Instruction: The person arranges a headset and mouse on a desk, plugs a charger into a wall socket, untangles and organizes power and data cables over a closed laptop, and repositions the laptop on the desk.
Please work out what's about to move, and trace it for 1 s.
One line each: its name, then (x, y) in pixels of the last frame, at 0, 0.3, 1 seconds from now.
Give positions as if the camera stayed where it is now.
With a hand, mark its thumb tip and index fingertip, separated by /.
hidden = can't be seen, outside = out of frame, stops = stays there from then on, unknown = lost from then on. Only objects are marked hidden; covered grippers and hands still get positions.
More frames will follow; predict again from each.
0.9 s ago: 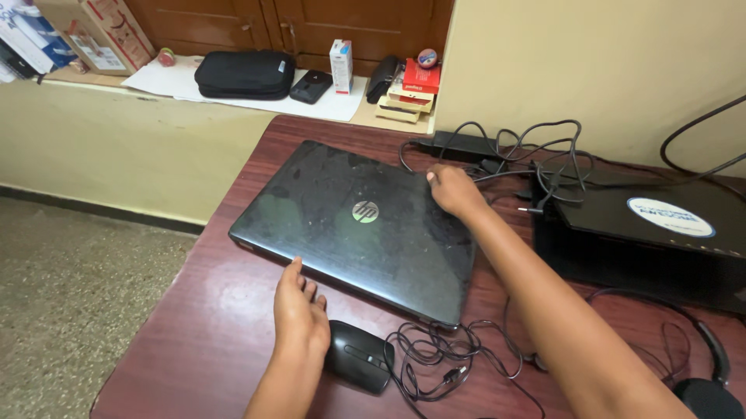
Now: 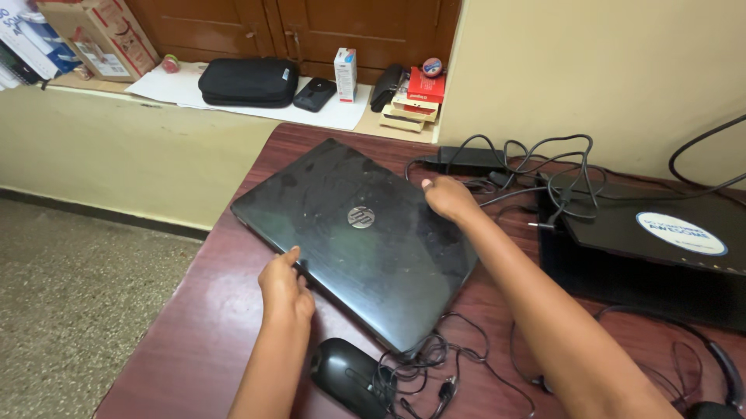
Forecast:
black HP laptop: (359, 235) (362, 232) (404, 241)
left hand: (295, 249)/(294, 249) (294, 246)/(291, 234) (315, 218)/(319, 203)
right hand: (424, 182)/(435, 194) (432, 187)/(438, 198) (486, 195)/(462, 210)

